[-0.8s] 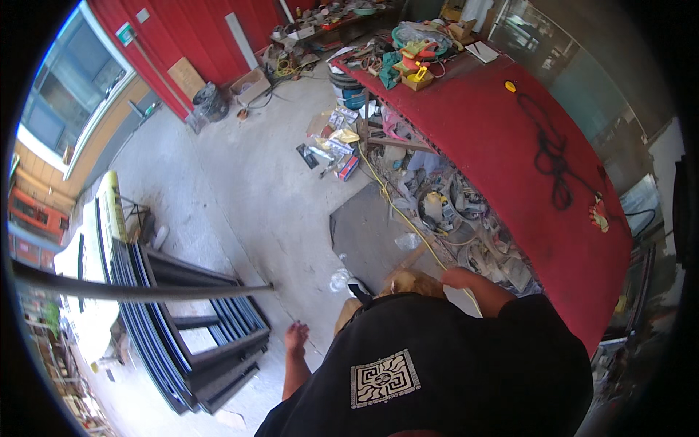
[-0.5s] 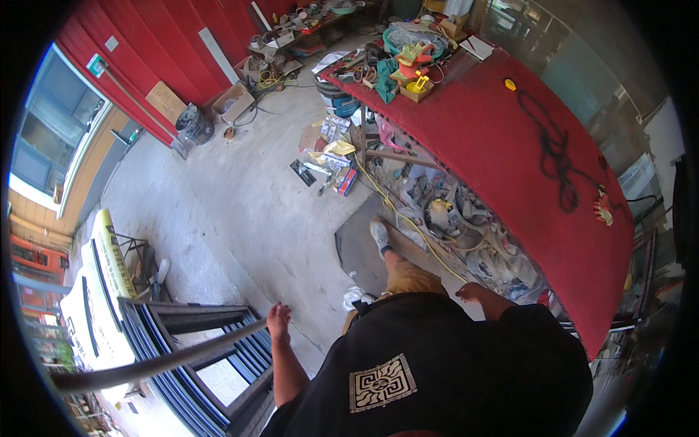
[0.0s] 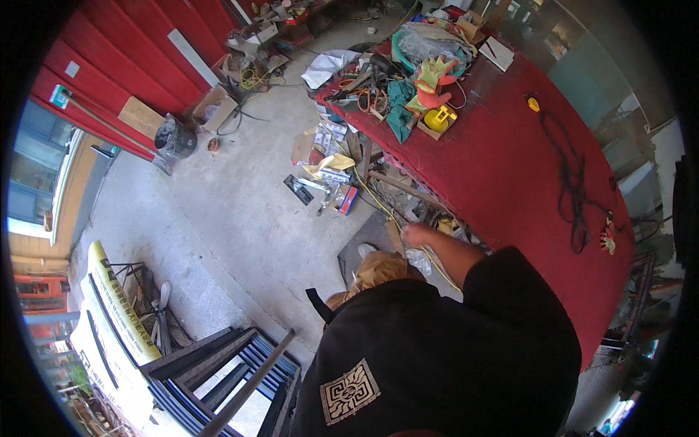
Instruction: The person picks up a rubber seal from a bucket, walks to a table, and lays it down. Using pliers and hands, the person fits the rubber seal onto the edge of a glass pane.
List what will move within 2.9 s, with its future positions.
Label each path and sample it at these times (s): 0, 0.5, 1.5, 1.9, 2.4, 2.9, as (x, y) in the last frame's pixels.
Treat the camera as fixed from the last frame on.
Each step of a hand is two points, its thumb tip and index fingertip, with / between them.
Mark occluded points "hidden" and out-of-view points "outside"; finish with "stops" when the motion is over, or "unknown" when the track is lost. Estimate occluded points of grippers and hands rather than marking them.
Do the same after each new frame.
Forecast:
left hand: (321, 354)/(320, 351) (272, 298)/(274, 296) (182, 280)/(187, 279) (170, 255)/(174, 255) (120, 234)/(123, 234) (99, 235)/(101, 236)
right hand: (401, 239)/(408, 240) (352, 214)/(362, 217) (206, 165)/(212, 165) (184, 167)/(191, 164) (167, 161)/(172, 159) (105, 172)/(107, 172)

